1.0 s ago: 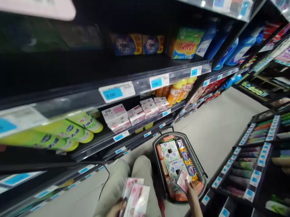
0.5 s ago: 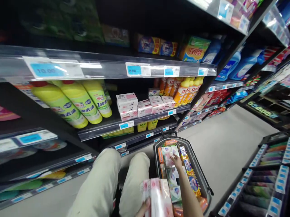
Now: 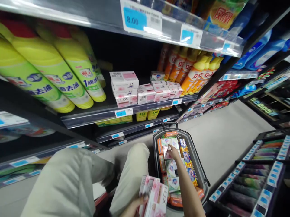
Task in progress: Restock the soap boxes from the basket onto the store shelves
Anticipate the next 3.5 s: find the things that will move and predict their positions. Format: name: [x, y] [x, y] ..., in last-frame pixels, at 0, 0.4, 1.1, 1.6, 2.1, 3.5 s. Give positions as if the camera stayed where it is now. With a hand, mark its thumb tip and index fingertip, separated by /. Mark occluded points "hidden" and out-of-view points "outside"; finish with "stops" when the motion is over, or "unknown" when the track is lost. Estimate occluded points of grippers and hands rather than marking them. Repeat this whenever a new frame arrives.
pink LUX soap box: [157, 200] [151, 197] [183, 167] [178, 142] [180, 141] [177, 150]
pink LUX soap box: [146, 190] [141, 189] [148, 198] [149, 192] [147, 191] [147, 189]
left hand: [144, 197]/[155, 202] [141, 190]/[153, 197] [152, 208]/[156, 196] [149, 196]/[155, 193] [146, 194]/[156, 196] [145, 190]/[155, 192]
right hand: [169, 151]/[168, 145] [170, 149]/[170, 143] [179, 178]/[184, 164] [175, 143]/[182, 139] [176, 141]/[185, 139] [174, 150]/[179, 144]

